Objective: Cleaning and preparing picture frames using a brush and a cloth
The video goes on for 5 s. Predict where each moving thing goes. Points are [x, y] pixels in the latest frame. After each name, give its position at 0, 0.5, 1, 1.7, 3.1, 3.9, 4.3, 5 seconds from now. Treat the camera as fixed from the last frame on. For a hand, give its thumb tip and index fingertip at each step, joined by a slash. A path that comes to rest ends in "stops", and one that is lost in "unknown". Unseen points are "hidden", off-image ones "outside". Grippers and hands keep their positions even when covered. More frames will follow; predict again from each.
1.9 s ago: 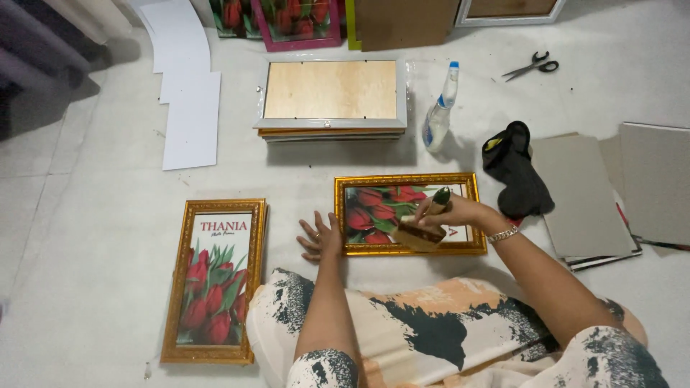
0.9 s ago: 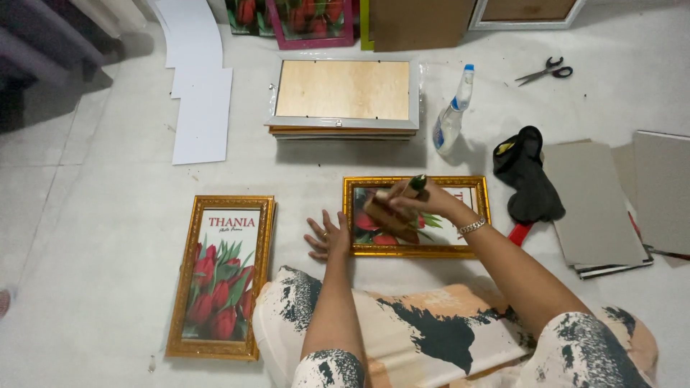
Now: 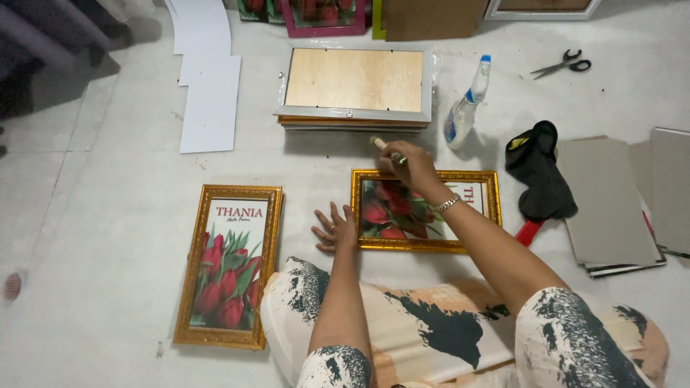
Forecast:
wide wooden paintbrush: [387, 150] [399, 149] [509, 139] [496, 113] [498, 126] stops
clear spray bottle with blue nozzle: [465, 109] [465, 109] [465, 109] [465, 109] [485, 235] [483, 156] [470, 107] [465, 111]
left hand: [344, 204]/[330, 205] [347, 204]/[331, 205] [373, 216]/[331, 204] [372, 217]/[329, 203] [353, 210]/[329, 206] [350, 210]/[339, 209] [352, 213]/[342, 209] [354, 215]/[346, 213]
right hand: [384, 161]/[382, 154] [388, 156]/[392, 151] [507, 173]/[501, 149] [487, 145]/[491, 124] [456, 224]/[466, 216] [481, 149]/[498, 130] [468, 102]/[485, 88] [546, 176]/[563, 170]

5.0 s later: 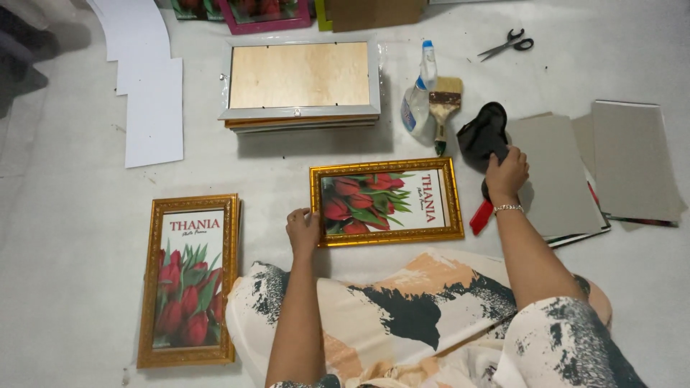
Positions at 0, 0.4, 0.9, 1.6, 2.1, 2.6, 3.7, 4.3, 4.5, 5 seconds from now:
black cloth: [487, 142] [443, 194] [351, 231] [382, 225] [372, 222] [383, 206] [429, 193] [328, 200] [375, 190] [433, 183]
left hand: [317, 213]/[310, 212] [349, 221]/[340, 200] [352, 222]/[358, 215] [312, 221]/[305, 217] [317, 226]/[309, 216] [315, 224]/[302, 206] [318, 219]/[304, 204] [295, 220]/[274, 215] [291, 220]/[274, 216] [297, 217]/[266, 223]
right hand: [494, 156]/[508, 149] [447, 202]/[457, 195] [340, 244]/[353, 204] [394, 241]/[379, 227] [380, 238]/[368, 217] [387, 225]/[381, 198] [427, 198]/[427, 181] [325, 211]/[318, 191] [370, 201]/[364, 182] [425, 195]/[425, 178]

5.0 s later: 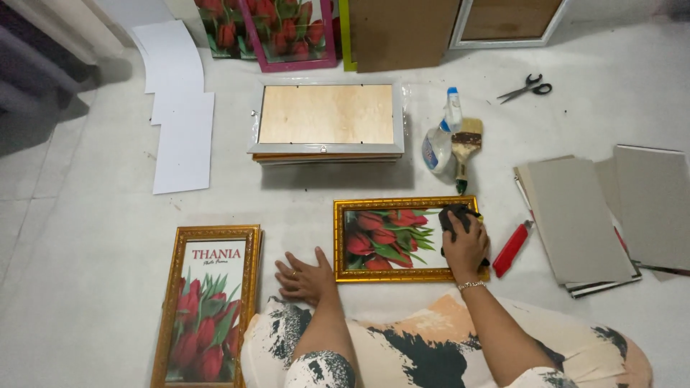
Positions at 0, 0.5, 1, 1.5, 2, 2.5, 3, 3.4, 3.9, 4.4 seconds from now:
black cloth: [457, 220] [391, 218] [438, 219] [385, 216] [460, 222] [355, 231] [463, 235] [359, 237] [461, 246] [364, 252]
right hand: [449, 231]/[449, 213] [378, 228]/[384, 209] [430, 231]/[426, 211] [370, 227]/[379, 208] [454, 228]/[456, 211] [344, 238]/[348, 217] [454, 244]/[459, 227] [354, 254]/[350, 235] [461, 256]/[456, 252] [363, 272]/[354, 263]

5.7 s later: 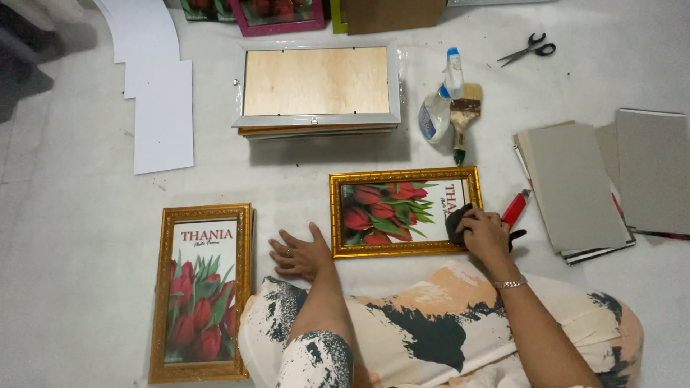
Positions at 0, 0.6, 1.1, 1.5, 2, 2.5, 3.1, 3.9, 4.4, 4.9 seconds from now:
black cloth: [461, 223] [357, 217] [457, 206] [357, 207] [448, 194] [372, 190] [455, 192] [359, 208] [362, 192] [385, 223]
right hand: [467, 233]/[459, 232] [360, 238]/[350, 224] [454, 219]/[449, 203] [353, 223]/[346, 205] [443, 206]/[442, 188] [363, 205]/[362, 185] [451, 199]/[455, 182] [361, 231]/[351, 215] [367, 206]/[355, 196] [390, 236]/[377, 226]

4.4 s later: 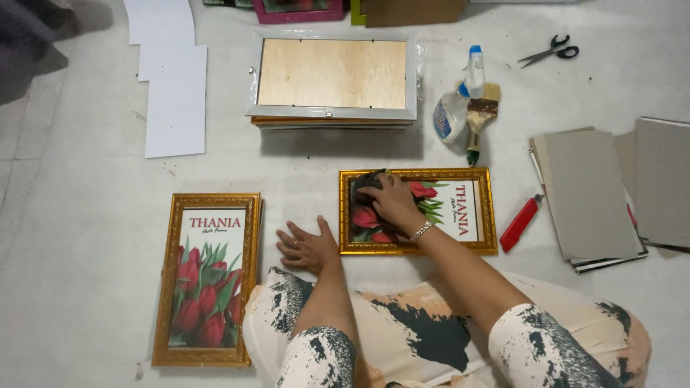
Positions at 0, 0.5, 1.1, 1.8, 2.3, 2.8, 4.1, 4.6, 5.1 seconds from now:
black cloth: [371, 188] [392, 220] [417, 228] [437, 228] [448, 201] [455, 189] [470, 232] [363, 227] [462, 206]
right hand: [375, 202]/[364, 192] [397, 233]/[384, 223] [424, 242]/[413, 235] [443, 238]/[436, 232] [451, 210]/[443, 200] [455, 195]/[452, 182] [475, 239]/[468, 230] [365, 240]/[358, 226] [451, 219]/[458, 200]

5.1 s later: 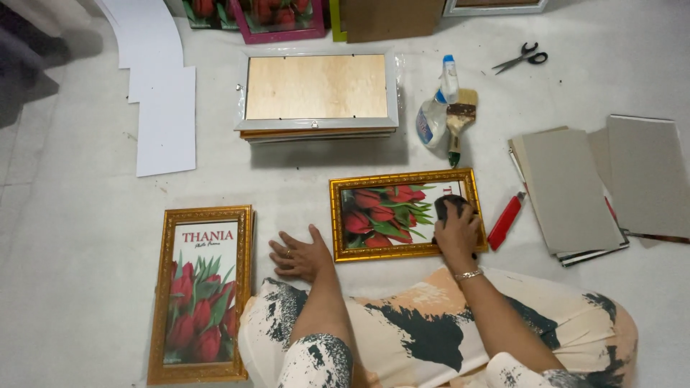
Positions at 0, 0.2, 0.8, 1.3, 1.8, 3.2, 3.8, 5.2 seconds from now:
black cloth: [450, 210] [386, 212] [452, 199] [353, 197] [436, 195] [390, 216] [457, 218] [439, 205]
right hand: [440, 223]/[446, 204] [372, 224]/[375, 208] [448, 203]/[449, 190] [347, 203]/[344, 189] [431, 199]/[429, 186] [380, 227]/[376, 215] [459, 228]/[453, 223] [444, 217]/[429, 204]

